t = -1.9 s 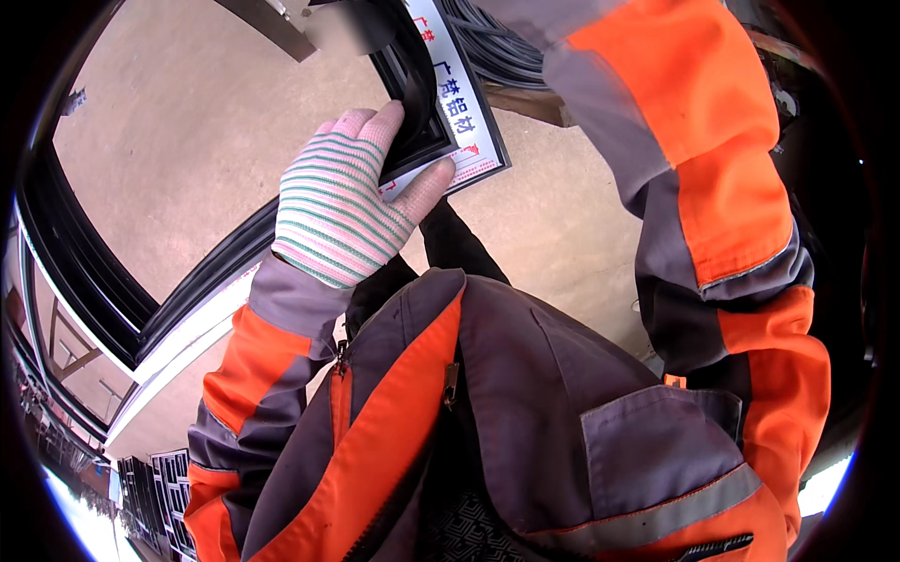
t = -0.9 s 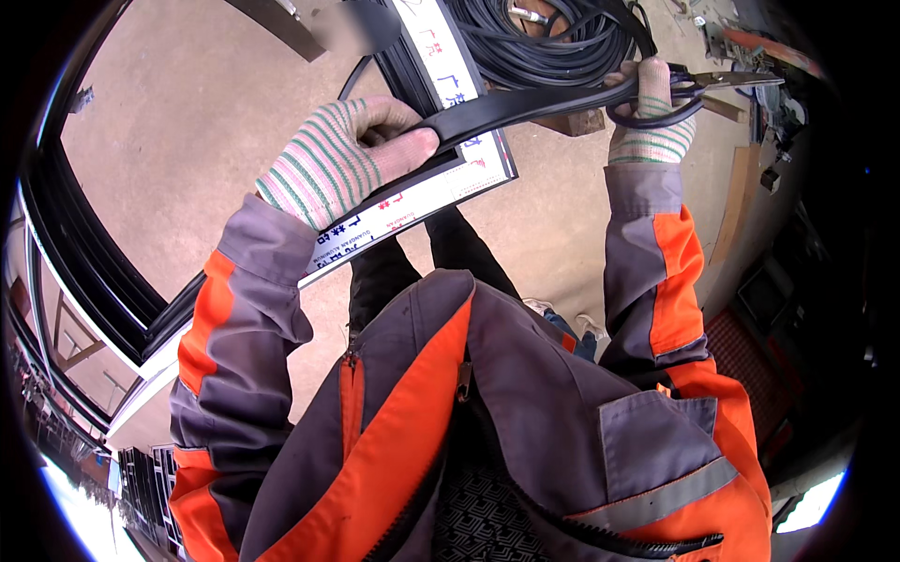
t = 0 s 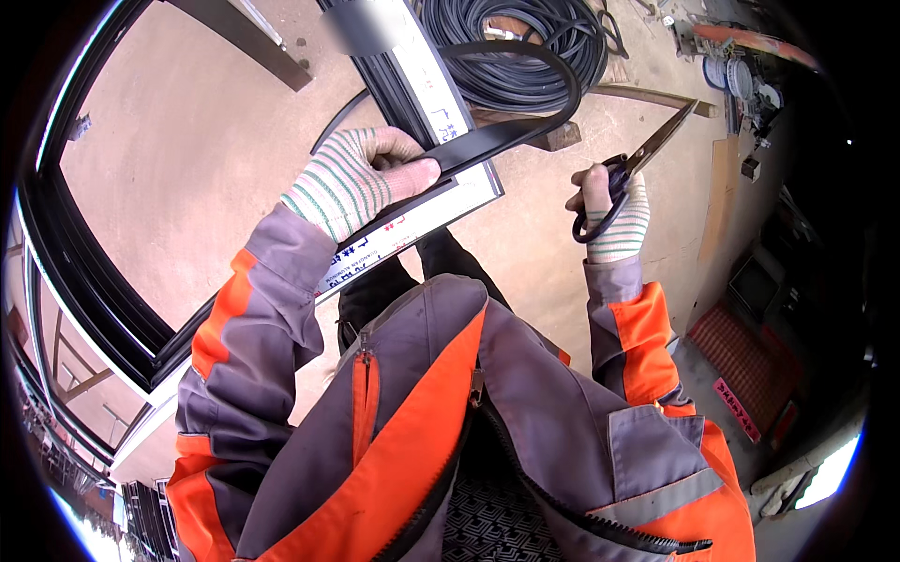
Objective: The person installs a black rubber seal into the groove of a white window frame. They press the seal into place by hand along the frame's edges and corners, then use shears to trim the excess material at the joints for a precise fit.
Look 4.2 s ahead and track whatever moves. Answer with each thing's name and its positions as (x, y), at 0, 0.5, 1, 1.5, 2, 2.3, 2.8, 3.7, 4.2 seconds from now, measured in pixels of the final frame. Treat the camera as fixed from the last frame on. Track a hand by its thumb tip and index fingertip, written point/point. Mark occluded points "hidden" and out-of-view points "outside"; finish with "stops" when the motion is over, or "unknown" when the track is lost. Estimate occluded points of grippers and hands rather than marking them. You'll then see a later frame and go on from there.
dark-handled metal shears: (629, 169) (516, 258) (516, 248) (517, 239) (517, 227) (516, 221) (508, 221) (479, 212) (470, 211)
black rubber seal strip: (447, 157) (446, 156) (446, 155) (446, 153) (442, 155) (441, 155) (437, 156) (425, 173) (400, 156)
loose end of coiled black rubber seal: (570, 84) (549, 77) (541, 69) (540, 67) (533, 56) (531, 52) (534, 53) (534, 48) (516, 36)
left hand: (433, 173)/(421, 171) (436, 172)/(423, 172) (435, 173)/(426, 173) (441, 172)/(432, 172) (439, 173)/(435, 169) (439, 173)/(434, 171) (438, 174)/(433, 169) (515, 129)/(458, 82) (490, 104)/(451, 84)
right hand: (591, 164)/(598, 168) (518, 279)/(521, 290) (526, 241)/(507, 265) (522, 236)/(519, 257) (511, 234)/(514, 251) (507, 240)/(515, 254) (489, 238)/(520, 259) (468, 231)/(490, 226) (462, 229)/(490, 229)

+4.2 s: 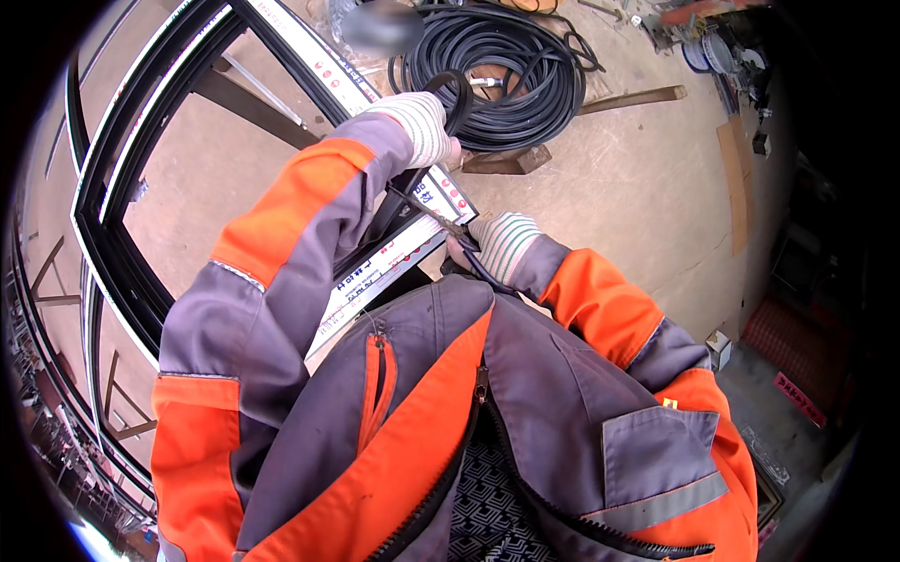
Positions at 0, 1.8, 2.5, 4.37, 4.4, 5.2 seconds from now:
dark-handled metal shears: (458, 235) (599, 278) (591, 287) (463, 129) (463, 128) (479, 145)
white and black window frame: (450, 208) (450, 208) (450, 208) (444, 210) (443, 210) (435, 223)
loose end of coiled black rubber seal: (460, 90) outside outside hidden hidden hidden
right hand: (451, 248)/(481, 248) (592, 265)/(585, 289) (583, 273)/(576, 296) (431, 153)/(454, 157) (430, 153)/(454, 156) (445, 159)/(463, 165)

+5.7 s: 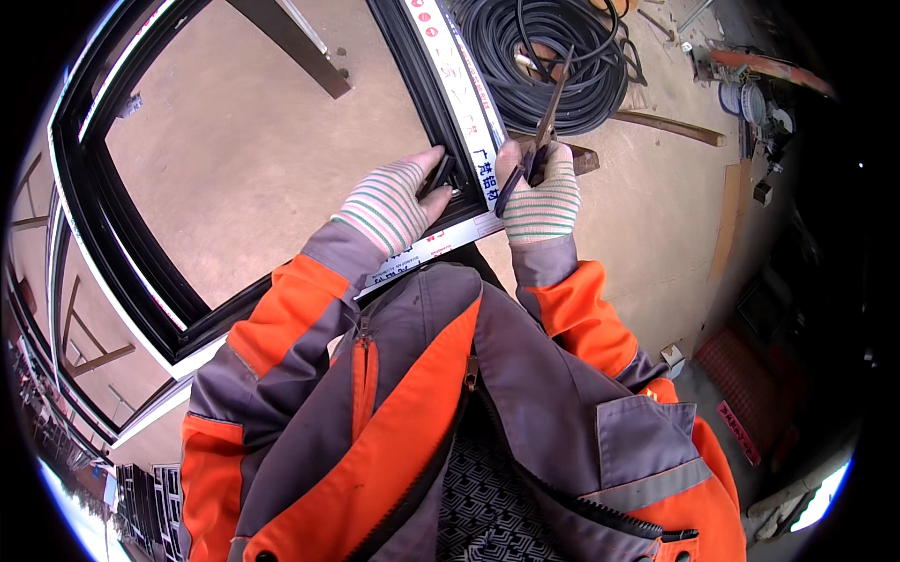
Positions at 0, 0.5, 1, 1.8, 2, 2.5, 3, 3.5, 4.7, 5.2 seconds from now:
dark-handled metal shears: (543, 133) (485, 142) (510, 149) (524, 142) (523, 142) (520, 141) (514, 141) (507, 143) (504, 141) (500, 143)
white and black window frame: (491, 214) (465, 220) (484, 218) (490, 216) (492, 219) (493, 218) (488, 220) (483, 222) stops
black rubber seal strip: (439, 174) (434, 178) (453, 169) (462, 193) (463, 196) (468, 199) (463, 202) (455, 202) (456, 201) (455, 192)
left hand: (441, 191)/(438, 147) (433, 192)/(431, 146) (436, 183)/(454, 151) (440, 195)/(456, 182) (438, 192)/(453, 180) (439, 195)/(452, 183) (441, 200)/(453, 188) (446, 205)/(459, 196) (451, 271)/(450, 189) (445, 251)/(454, 197)
right hand: (499, 148)/(520, 150) (465, 180)/(498, 157) (480, 169)/(517, 163) (475, 166)/(509, 157) (474, 167)/(509, 157) (473, 168)/(507, 160) (472, 169)/(503, 161) (467, 174)/(501, 165) (472, 170)/(502, 161) (470, 170)/(500, 154)

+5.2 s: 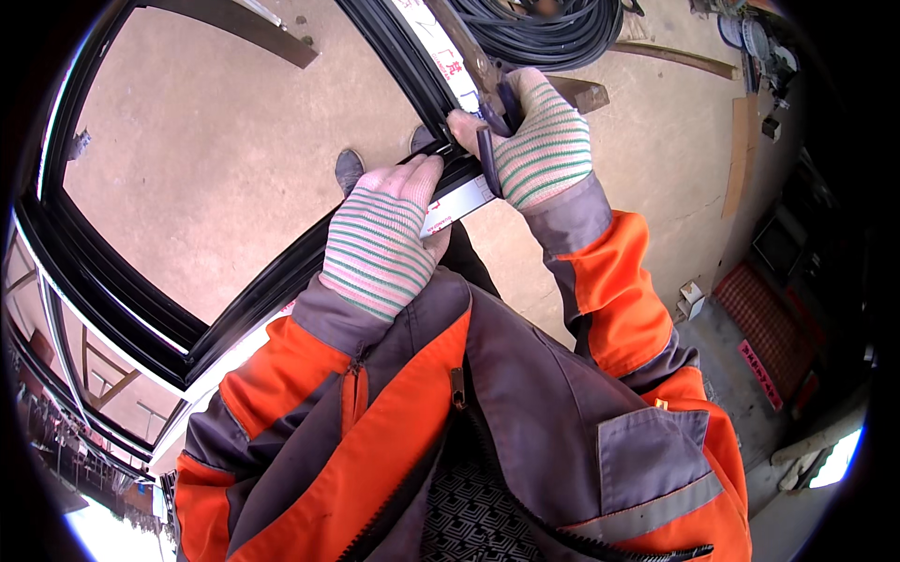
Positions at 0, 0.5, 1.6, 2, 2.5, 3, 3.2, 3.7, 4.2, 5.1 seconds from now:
dark-handled metal shears: (487, 84) (490, 79) (495, 68) (484, 68) (506, 68) (503, 64) (503, 64) (510, 68) (508, 68) (497, 66)
white and black window frame: (478, 185) (484, 182) (497, 171) (487, 171) (506, 166) (504, 168) (505, 168) (509, 171) (507, 168) (500, 168)
black rubber seal strip: (439, 152) (432, 150) (468, 150) (461, 147) (433, 148) (432, 148) (423, 153) (425, 157) (431, 152) (434, 151)
left hand: (438, 224)/(438, 159) (449, 216)/(438, 157) (485, 190)/(450, 155) (478, 188)/(445, 149) (447, 214)/(417, 162) (439, 216)/(410, 155) (418, 229)/(390, 168) (422, 228)/(407, 179) (433, 222)/(413, 175) (442, 213)/(418, 172)

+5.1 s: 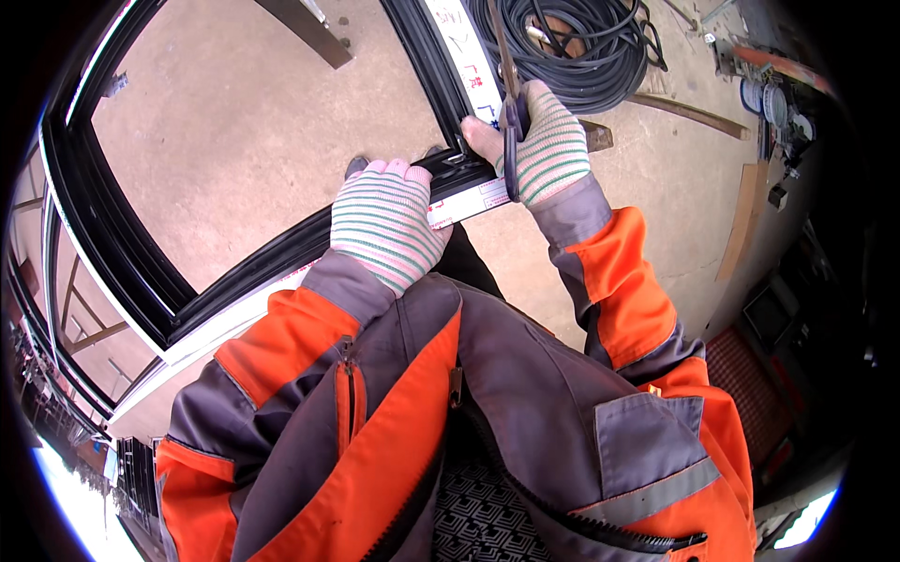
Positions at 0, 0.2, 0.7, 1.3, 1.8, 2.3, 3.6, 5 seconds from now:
dark-handled metal shears: (510, 93) (506, 92) (514, 92) (514, 91) (505, 89) (507, 81) (527, 74) (556, 94)
white and black window frame: (498, 187) (495, 188) (502, 188) (504, 185) (495, 183) (498, 176) (519, 170) (500, 165)
black rubber seal strip: (440, 162) (437, 159) (418, 165) (412, 175) (417, 171) (430, 175) (386, 189) (497, 183)
left hand: (438, 220)/(422, 178) (435, 222)/(419, 176) (415, 228)/(396, 187) (401, 232)/(375, 198) (361, 251)/(333, 218) (452, 208)/(417, 176) (372, 242)/(346, 206) (459, 165)/(440, 159)
right hand: (463, 129)/(501, 112) (461, 129)/(499, 112) (464, 129)/(504, 119) (462, 129)/(505, 117) (461, 126)/(500, 108) (459, 118)/(501, 107) (474, 116)/(516, 107) (510, 112)/(538, 122)

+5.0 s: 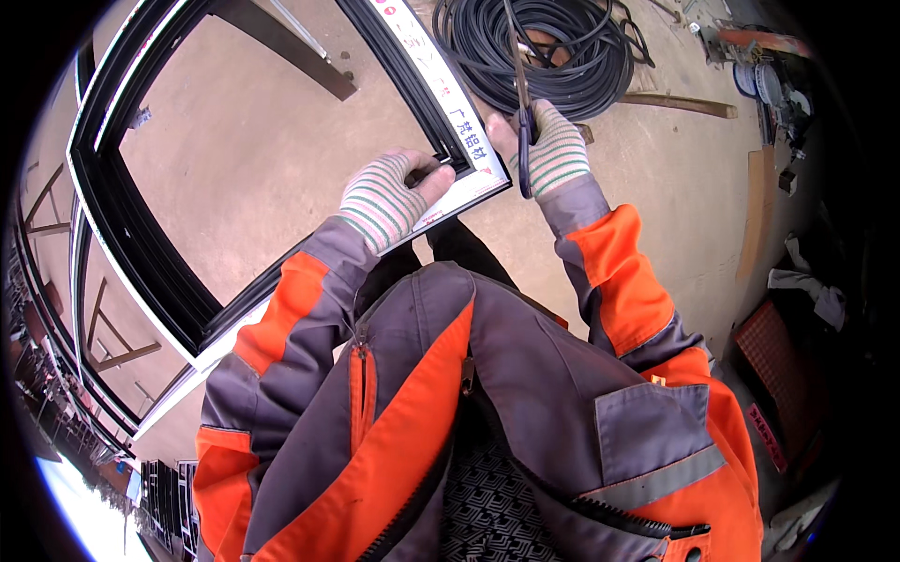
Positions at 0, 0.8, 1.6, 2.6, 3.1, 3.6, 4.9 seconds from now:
dark-handled metal shears: (523, 101) (544, 220) (484, 216) (412, 185) (420, 164) (411, 163) (419, 134)
white and black window frame: (488, 174) (498, 180) (484, 175) (531, 147) stops
black rubber seal strip: (429, 170) (415, 156) (400, 185) stops
left hand: (444, 176)/(431, 173) (465, 168)/(457, 165) (333, 202)/(328, 208) (350, 280)/(346, 243) (312, 144)/(338, 148) (347, 122)/(365, 132) (387, 135)/(398, 105)
right hand: (483, 124)/(513, 130) (495, 226)/(508, 245) (461, 213)/(453, 253) (388, 162)/(363, 185) (402, 146)/(371, 153) (398, 147)/(362, 144) (374, 126)/(338, 133)

